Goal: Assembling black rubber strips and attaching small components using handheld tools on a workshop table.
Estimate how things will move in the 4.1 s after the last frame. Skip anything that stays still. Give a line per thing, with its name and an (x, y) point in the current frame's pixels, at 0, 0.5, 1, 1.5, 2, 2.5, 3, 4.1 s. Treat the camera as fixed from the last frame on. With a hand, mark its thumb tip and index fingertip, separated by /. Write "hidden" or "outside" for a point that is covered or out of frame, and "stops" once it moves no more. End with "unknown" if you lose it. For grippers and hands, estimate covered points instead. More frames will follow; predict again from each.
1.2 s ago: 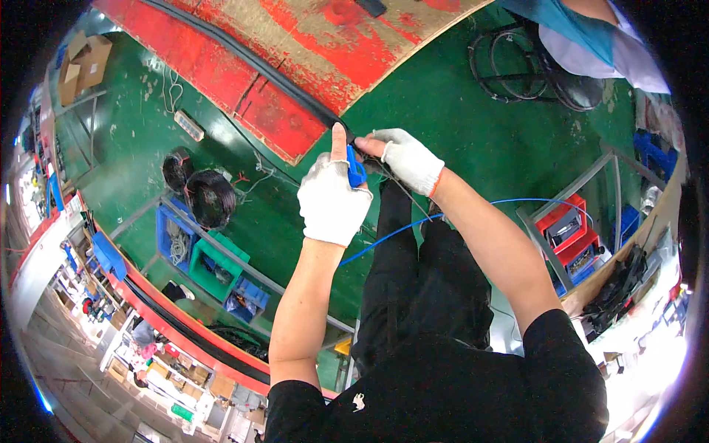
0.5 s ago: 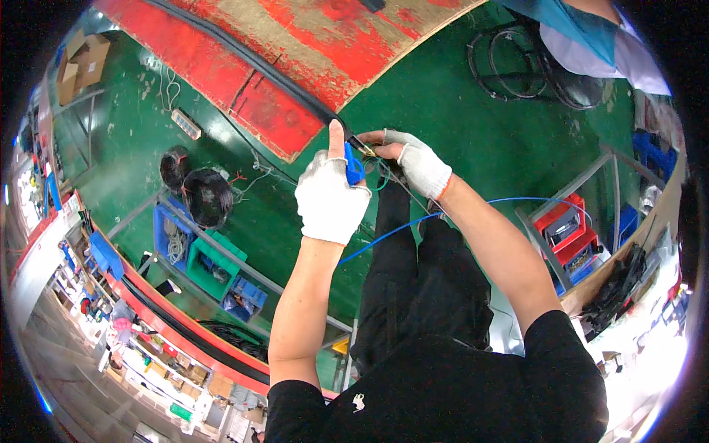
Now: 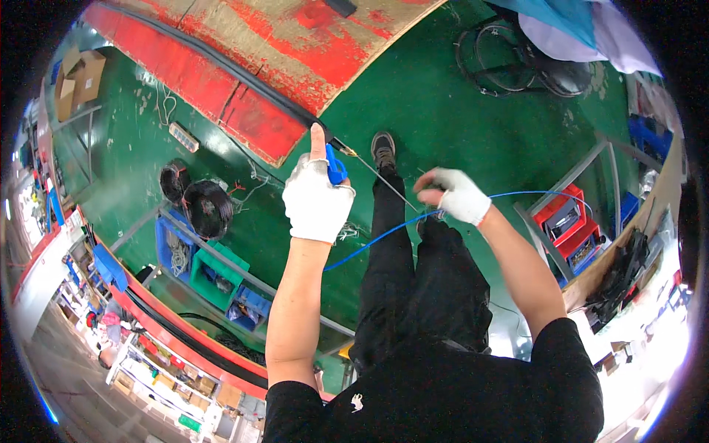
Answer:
long black rubber strip: (235, 70) (226, 61) (234, 67) (231, 66) (235, 70) (245, 74) (251, 79) (260, 84)
blue-handled hand tool: (335, 166) (337, 165) (346, 172) (342, 172) (344, 171) (357, 178) (360, 178) (365, 181)
thin metal wire with brass tip: (380, 177) (381, 179) (380, 185) (378, 186) (381, 185) (389, 193) (395, 195) (405, 195)
left hand: (333, 177)/(312, 122) (337, 175)/(309, 125) (346, 181)/(320, 133) (344, 183)/(317, 134) (346, 183)/(320, 134) (357, 185)/(328, 142) (364, 187)/(329, 145) (377, 176)/(339, 146)
right hand: (421, 195)/(419, 189) (402, 145)/(395, 148) (343, 148)/(342, 152) (343, 146)/(343, 156) (351, 151)/(348, 150) (362, 158)/(359, 157) (372, 163)/(369, 160) (382, 164)/(380, 161)

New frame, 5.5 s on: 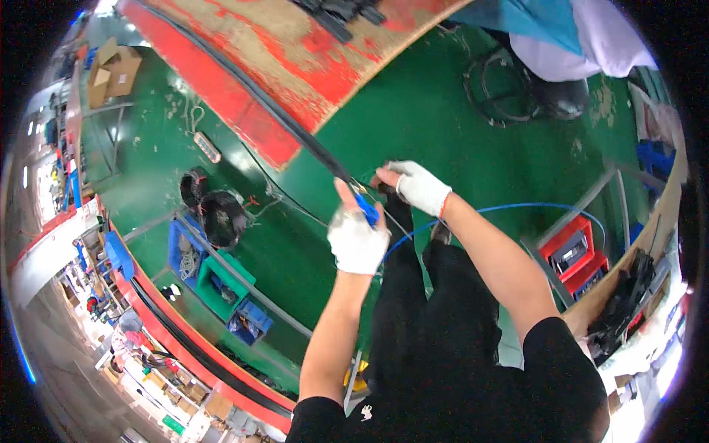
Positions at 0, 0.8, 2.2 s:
long black rubber strip: (255, 90) (129, 45) (148, 33)
blue-handled hand tool: (367, 209) (422, 302) (281, 123)
thin metal wire with brass tip: (392, 219) (409, 252) hidden
left hand: (376, 210)/(339, 178) (426, 316)/(435, 290) (297, 147)/(290, 108)
right hand: (378, 173)/(376, 183) (362, 140)/(378, 117) (397, 102)/(406, 106)

